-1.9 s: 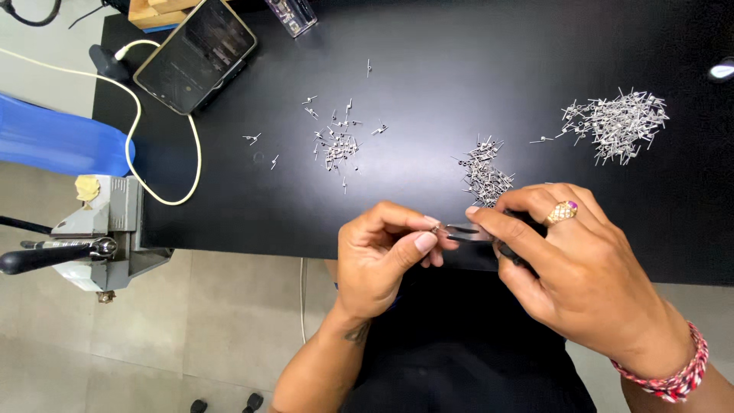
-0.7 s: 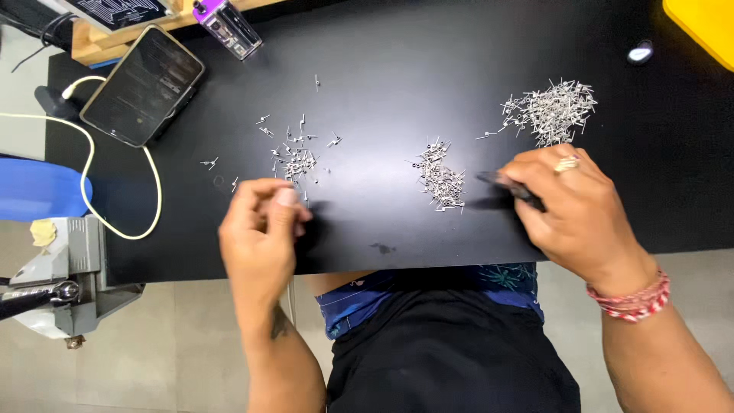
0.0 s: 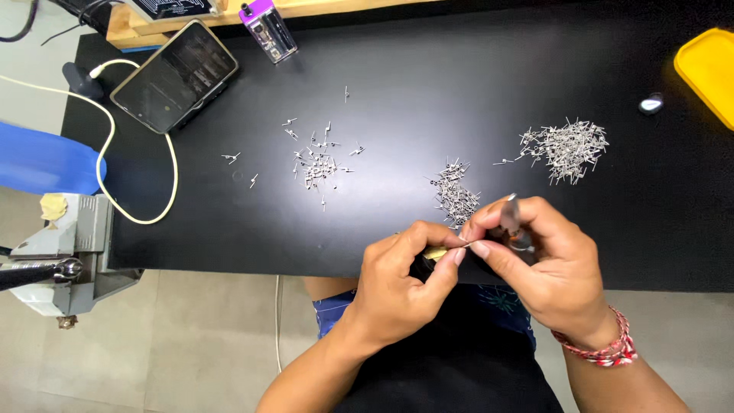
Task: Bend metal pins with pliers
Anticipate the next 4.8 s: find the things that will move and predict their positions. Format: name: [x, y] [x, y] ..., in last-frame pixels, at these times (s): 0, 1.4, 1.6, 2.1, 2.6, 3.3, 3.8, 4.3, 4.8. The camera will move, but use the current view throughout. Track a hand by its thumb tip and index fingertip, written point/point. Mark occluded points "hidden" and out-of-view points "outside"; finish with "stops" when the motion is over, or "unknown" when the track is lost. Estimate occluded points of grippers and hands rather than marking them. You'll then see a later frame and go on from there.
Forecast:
black-handled pliers: [516, 229] [466, 251] [467, 259] [479, 258] [465, 279] [468, 300] [465, 187] [569, 230] [542, 239]
yellow-tipped black pin holder: [431, 255] [397, 256] [401, 276] [402, 255] [404, 275] [388, 307] [376, 273] [368, 249] [428, 255]
small metal pin: [468, 243] [421, 234] [423, 242] [418, 241] [421, 271] [410, 305] [299, 196] hidden hidden
small metal pin: hidden hidden hidden hidden hidden hidden hidden [527, 225] [504, 237]
left hand: [456, 253]/[454, 243] [417, 249]/[411, 232] [415, 257]/[403, 254] [412, 248]/[408, 221] [413, 272]/[412, 270] [397, 300]/[397, 299] [292, 177]/[293, 202] [374, 227]/[379, 224] [449, 254]/[461, 240]
right hand: [478, 244]/[486, 230] [468, 259]/[448, 238] [471, 265]/[443, 246] [480, 262]/[456, 235] [473, 277]/[446, 256] [474, 292]/[450, 273] [486, 203]/[461, 185] [552, 232]/[547, 220] [534, 231]/[528, 226]

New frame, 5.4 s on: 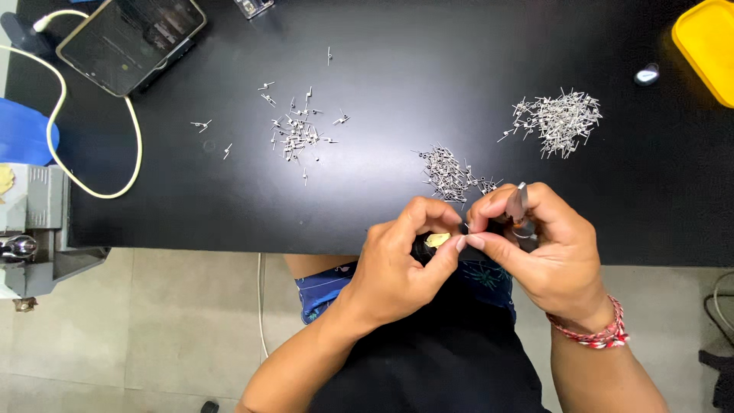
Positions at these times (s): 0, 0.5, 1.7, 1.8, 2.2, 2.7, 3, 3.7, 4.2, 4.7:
black-handled pliers: [522, 220] [483, 235] [468, 252] [471, 250] [476, 243] [466, 254] [523, 223] [516, 191] [529, 180] [526, 197]
yellow-tipped black pin holder: [431, 243] [403, 239] [401, 265] [404, 256] [396, 240] [401, 251] [352, 224] [349, 213] [404, 223] [429, 231]
small metal pin: [466, 228] [423, 207] [422, 236] [425, 232] [412, 224] [416, 242] hidden hidden hidden hidden
small metal pin: hidden hidden hidden hidden hidden hidden hidden hidden [441, 208] [468, 217]
left hand: [458, 241]/[453, 222] [414, 213]/[416, 208] [415, 245]/[406, 241] [415, 242]/[409, 240] [407, 233]/[404, 206] [409, 246]/[407, 244] [365, 204]/[362, 202] [381, 198]/[381, 196] [428, 219]/[435, 210] [454, 225]/[462, 217]
right hand: [475, 237]/[494, 220] [478, 239]/[458, 214] [474, 256]/[446, 235] [477, 255]/[449, 236] [485, 248]/[456, 222] [474, 251]/[447, 228] [515, 227]/[496, 207] [521, 194]/[509, 182] [526, 192]/[520, 168] [476, 220]/[491, 194]

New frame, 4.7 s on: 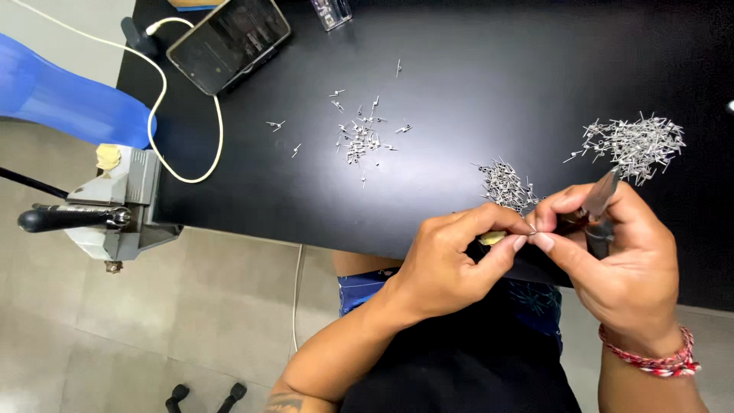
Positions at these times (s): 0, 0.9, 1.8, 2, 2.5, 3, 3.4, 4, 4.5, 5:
black-handled pliers: [598, 218] [532, 235] [525, 249] [529, 249] [530, 245] [516, 268] [633, 238] [607, 213] [609, 219] [563, 245]
yellow-tipped black pin holder: [489, 241] [457, 240] [456, 244] [458, 251] [454, 236] [448, 256] [335, 181] [426, 197] [500, 237] [467, 237]
small metal pin: [531, 232] [483, 210] [478, 226] [482, 227] [473, 224] [466, 254] hidden hidden hidden hidden
small metal pin: hidden hidden [596, 194] [596, 194] [596, 194] [596, 194] [596, 194] [569, 212] [546, 228] [496, 207]
left hand: [516, 238]/[525, 231] [471, 215]/[473, 211] [471, 237]/[465, 230] [472, 238]/[465, 234] [463, 231]/[462, 225] [454, 254]/[454, 250] [367, 161]/[354, 158] [436, 198]/[439, 182] [531, 237]/[531, 230] [485, 211]/[492, 207]
right hand: [539, 236]/[558, 211] [532, 235]/[517, 213] [527, 254]/[504, 232] [533, 255]/[508, 233] [536, 247]/[513, 220] [527, 263]/[502, 239] [611, 241]/[609, 222] [622, 211]/[602, 201] [559, 230]/[574, 216] [549, 244]/[539, 220]

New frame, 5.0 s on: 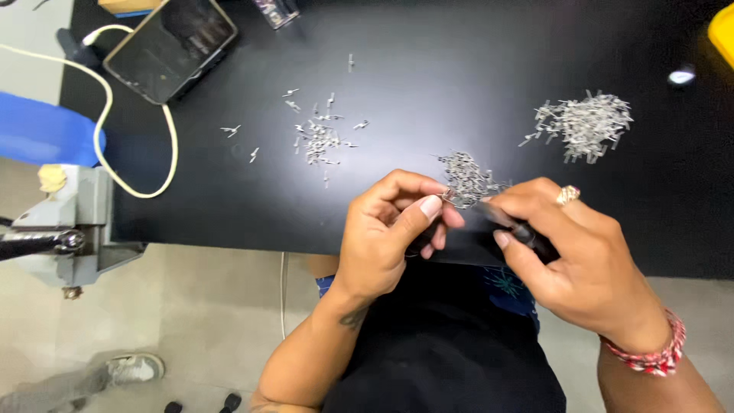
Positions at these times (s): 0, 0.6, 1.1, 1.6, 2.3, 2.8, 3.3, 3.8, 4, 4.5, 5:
black-handled pliers: [516, 229] [497, 225] [485, 228] [485, 232] [503, 236] [486, 250] [491, 236] [476, 237] [471, 243] [477, 255] [570, 197]
yellow-tipped black pin holder: [423, 229] [420, 226] [401, 221] [407, 236] [417, 239] [418, 242] [394, 242] [404, 248] [404, 243] [408, 249] [297, 206]
small metal pin: [448, 197] [446, 197] [439, 204] [438, 212] [437, 216] [437, 233] [412, 208] [426, 220] [424, 226] [428, 241] hidden
left hand: [438, 202]/[445, 198] [439, 216]/[453, 184] [430, 206]/[429, 203] [432, 224]/[427, 220] [430, 225]/[429, 196] [427, 237]/[427, 233] [399, 214]/[407, 210] [412, 225]/[420, 220] [414, 222]/[416, 224] [414, 249]/[416, 239] [321, 186]/[310, 136]
right hand: [503, 229]/[492, 206] [490, 230]/[473, 209] [487, 241]/[471, 213] [491, 243]/[471, 217] [505, 243]/[481, 213] [494, 253]/[467, 227] [493, 240]/[467, 213] [483, 241]/[453, 215] [478, 247]/[449, 221] [487, 254]/[459, 231] [563, 198]/[554, 186]

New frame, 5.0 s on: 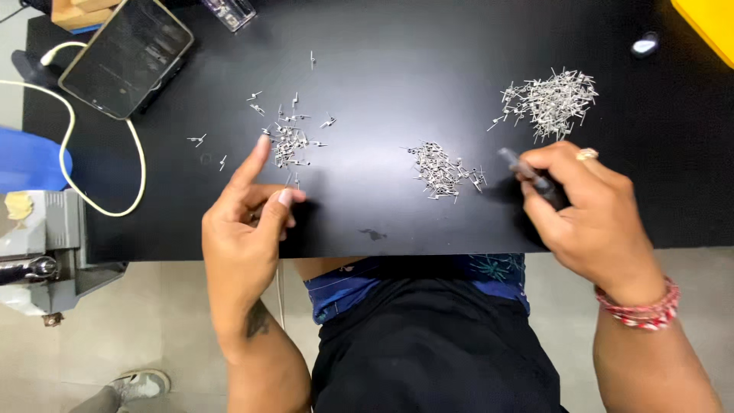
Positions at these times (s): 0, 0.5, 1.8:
black-handled pliers: [537, 180] [496, 178] [501, 191]
yellow-tipped black pin holder: [262, 215] [378, 217] [416, 224]
left hand: [284, 192]/[268, 142] [391, 222]/[394, 183] [435, 214]/[436, 202]
right hand: [530, 182]/[520, 170] [497, 176]/[485, 170] [466, 209]/[473, 187]

